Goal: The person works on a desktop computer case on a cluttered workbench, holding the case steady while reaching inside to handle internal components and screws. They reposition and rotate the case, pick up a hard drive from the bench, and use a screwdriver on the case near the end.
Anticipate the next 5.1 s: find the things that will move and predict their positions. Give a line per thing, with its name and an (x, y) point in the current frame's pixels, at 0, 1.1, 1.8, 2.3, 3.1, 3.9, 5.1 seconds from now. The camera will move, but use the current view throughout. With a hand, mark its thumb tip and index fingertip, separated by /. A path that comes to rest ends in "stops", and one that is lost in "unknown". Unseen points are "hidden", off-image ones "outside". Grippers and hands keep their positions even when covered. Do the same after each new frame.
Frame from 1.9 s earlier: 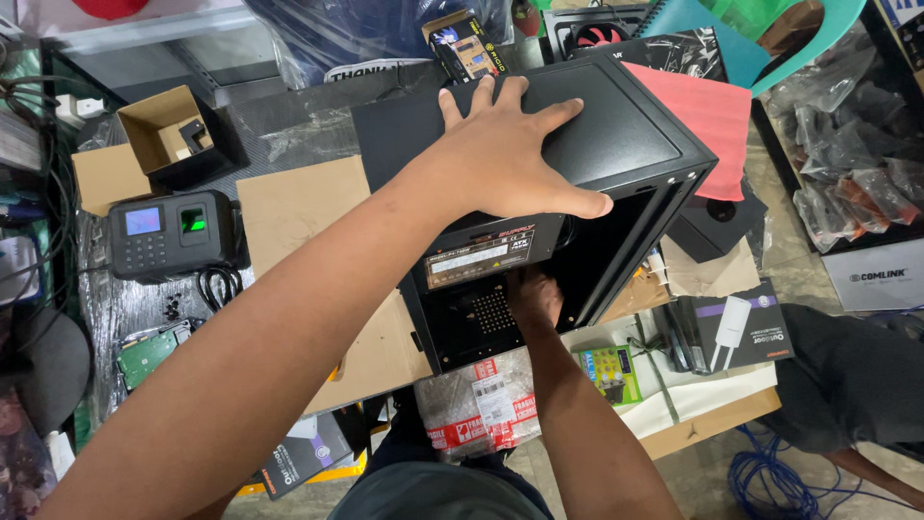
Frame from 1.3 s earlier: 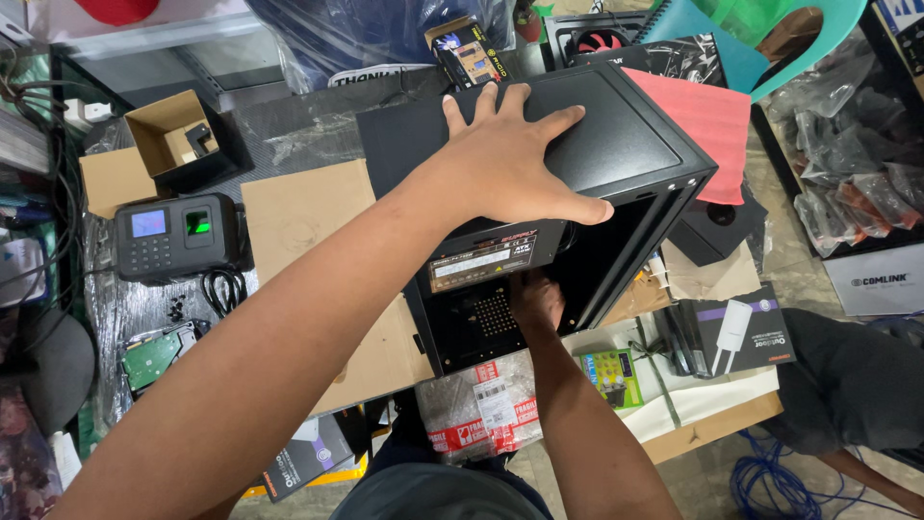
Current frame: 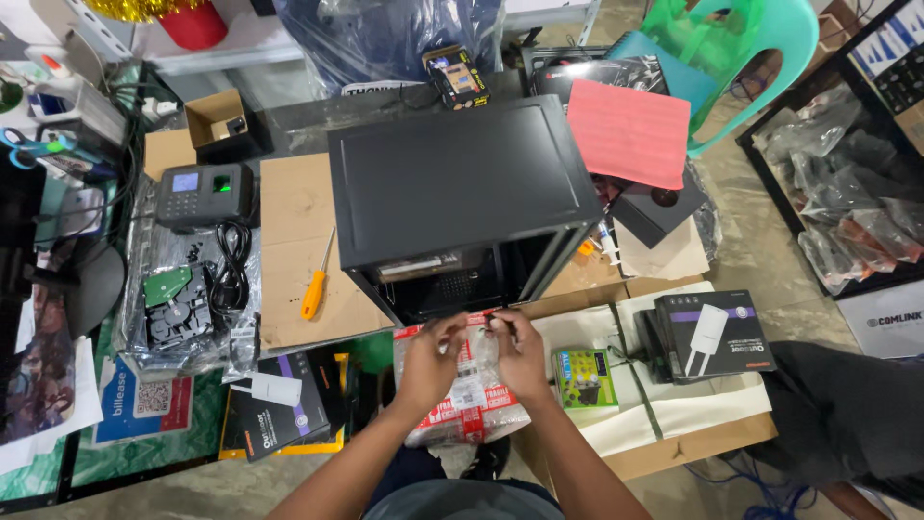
black desktop computer case: (459, 207) (459, 207) (459, 207) (459, 207) (459, 207) (457, 167) (466, 162)
thin black connector cable: (487, 313) (472, 316) (467, 311) (474, 307) (481, 303) hidden hidden
left hand: (466, 332)/(470, 315) (465, 316)/(465, 313) (465, 312)/(467, 312) (467, 309)/(472, 303) (491, 347)/(479, 313) (461, 52)/(433, 49) (443, 30)/(420, 47)
right hand: (494, 320)/(493, 315) (479, 326)/(473, 316) (472, 319)/(473, 308) (480, 311)/(480, 301) (467, 308)/(472, 302) (461, 233)/(472, 233) (465, 230)/(475, 239)

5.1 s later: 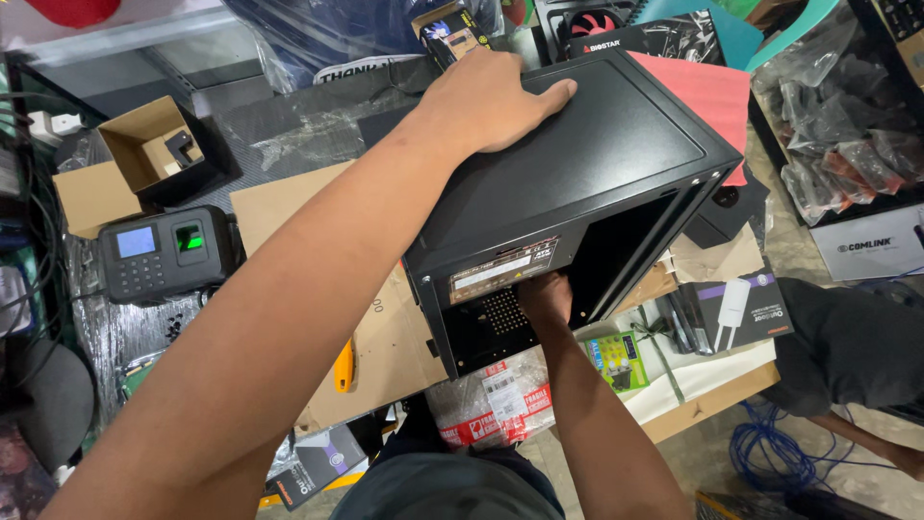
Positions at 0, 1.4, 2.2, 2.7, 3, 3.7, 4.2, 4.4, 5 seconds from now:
black desktop computer case: (549, 217) (542, 204) (553, 216) (561, 228) (562, 236) (560, 239) (540, 227) (529, 219) (517, 207)
left hand: (571, 89)/(509, 93) (556, 71)/(495, 84) (575, 101)/(506, 110) (605, 135)/(533, 126) (614, 144)/(539, 127) (628, 156)/(550, 121) (610, 124)/(543, 97) (586, 94)/(522, 76) (556, 67)/(493, 73)
right hand: (525, 271)/(533, 275) (520, 266)/(529, 266) (521, 292)/(527, 279) (533, 299)/(537, 286) (527, 293)/(523, 288) (537, 294)/(538, 277) (551, 281)/(546, 276) (546, 266)/(540, 261) (530, 270)/(530, 261)

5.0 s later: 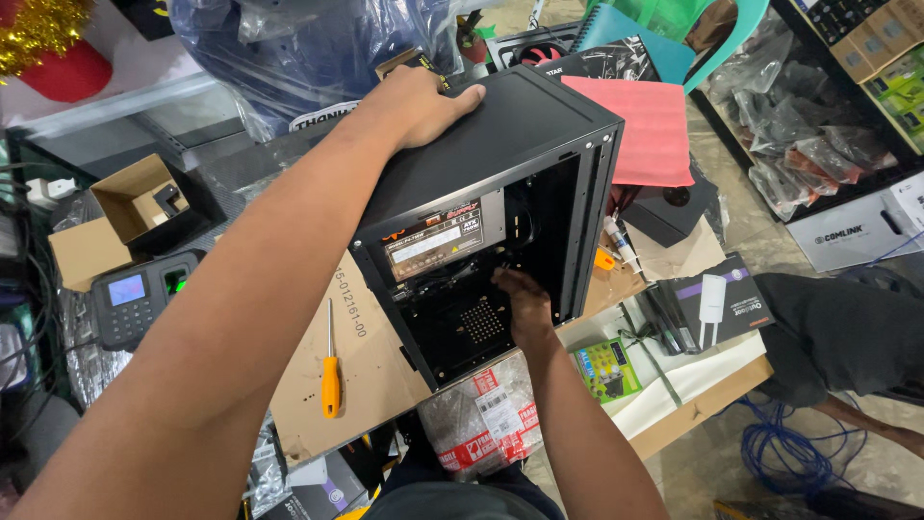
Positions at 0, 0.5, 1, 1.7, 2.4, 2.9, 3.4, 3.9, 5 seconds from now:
black desktop computer case: (476, 220) (476, 219) (478, 223) (481, 227) (488, 225) (489, 223) (472, 218) (477, 216) (505, 235)
left hand: (482, 92)/(435, 102) (483, 90)/(436, 103) (481, 95)/(436, 103) (486, 100)/(440, 108) (491, 101)/(439, 105) (495, 103)/(442, 111) (481, 96)/(441, 104) (483, 96)/(442, 101) (513, 140)/(461, 135)
right hand: (500, 278)/(500, 270) (499, 277)/(499, 271) (494, 280)/(494, 274) (500, 279)/(504, 282) (503, 276)/(501, 275) (506, 275)/(503, 275) (505, 286)/(504, 288) (492, 314)/(488, 310) (504, 283)/(517, 256)

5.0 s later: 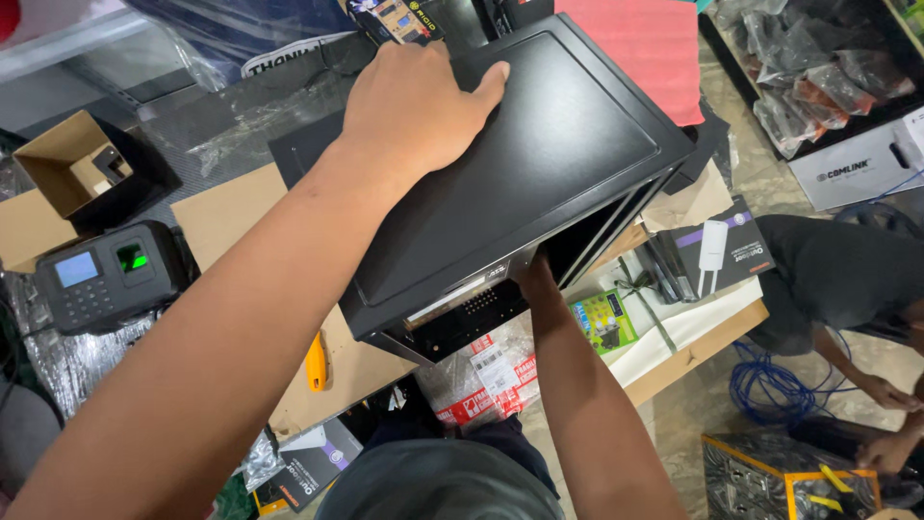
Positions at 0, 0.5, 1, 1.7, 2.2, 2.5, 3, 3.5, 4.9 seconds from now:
black desktop computer case: (491, 195) (474, 187) (465, 178) stops
left hand: (497, 74)/(433, 70) (475, 54)/(425, 47) (464, 35)/(416, 30) (466, 33)/(410, 38) (464, 29)/(408, 44) (465, 36)/(412, 45) (468, 35)/(418, 33) (466, 38)/(416, 43) (458, 27)/(404, 56)
right hand: (495, 244)/(508, 213) (493, 239)/(491, 238) (489, 234)/(485, 242) (488, 242)/(487, 246) (491, 233)/(494, 232) (488, 233)/(493, 234) (505, 228)/(511, 230) (505, 228)/(508, 225) (498, 237)/(496, 227)

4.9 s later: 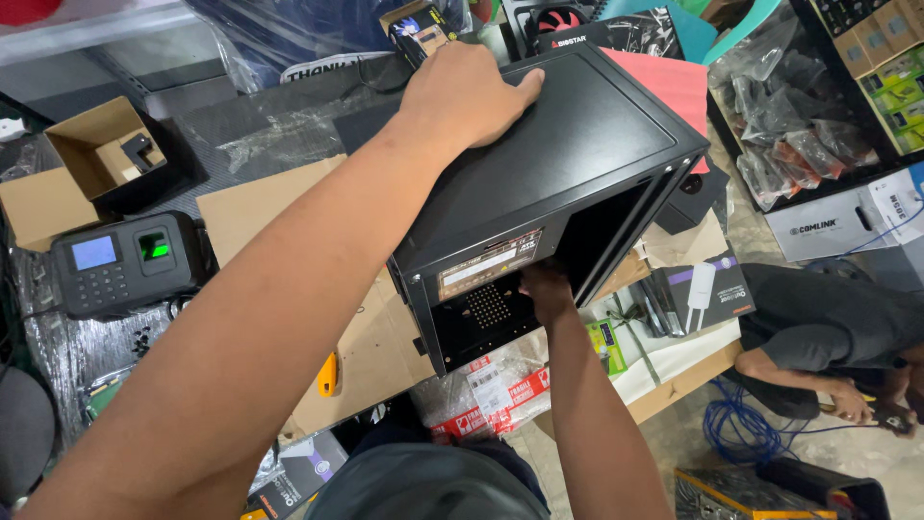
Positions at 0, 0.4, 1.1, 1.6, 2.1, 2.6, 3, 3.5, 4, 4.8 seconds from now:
black desktop computer case: (523, 209) (525, 207) (528, 208) (527, 205) (526, 205) (518, 207) (521, 203) (517, 206) (497, 214) (543, 272)
left hand: (538, 78)/(478, 94) (538, 77)/(478, 100) (537, 79)/(478, 98) (537, 77)/(479, 98) (538, 79)/(476, 97) (540, 80)/(478, 90) (540, 79)/(483, 91) (540, 81)/(483, 83) (536, 75)/(490, 76) (598, 297)/(556, 241)
right hand: (519, 262)/(517, 252) (524, 262)/(525, 254) (509, 248)/(511, 248) (514, 256)/(514, 248) (509, 266)/(511, 256) (513, 259)/(512, 250) (508, 250)/(509, 243) (505, 268)/(504, 266) (523, 273)/(529, 263) (636, 336)/(655, 316)

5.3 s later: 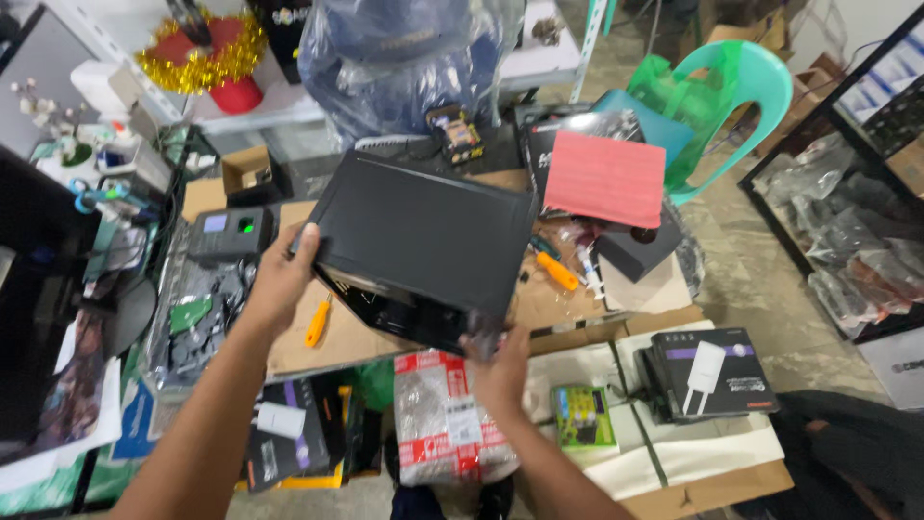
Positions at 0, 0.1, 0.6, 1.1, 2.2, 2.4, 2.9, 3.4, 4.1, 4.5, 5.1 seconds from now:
black desktop computer case: (422, 248) (418, 242) (405, 226) (402, 205) (384, 208) stops
bunch of black power cables: hidden hidden (498, 269) (498, 269) (468, 268) (474, 276) (478, 296) (483, 295) (481, 296) (472, 274) (464, 278)
left hand: (313, 230)/(318, 225) (314, 187)/(320, 193) (401, 94)/(380, 107) (486, 221)/(462, 151) (472, 323)/(447, 288) (472, 317)/(462, 309) (493, 309)/(486, 317) (498, 292)/(490, 312) (496, 293)/(487, 319) (479, 309)/(476, 331) (454, 324)/(454, 317)
right hand: (466, 338)/(500, 325) (452, 347)/(486, 324) (362, 374)/(367, 330) (466, 351)/(472, 359) (493, 280)/(500, 271) (508, 283)/(511, 278) (504, 334)/(501, 334) (529, 318)/(528, 322) (532, 312)/(530, 318) (536, 296)/(533, 292) (466, 309)/(482, 299)

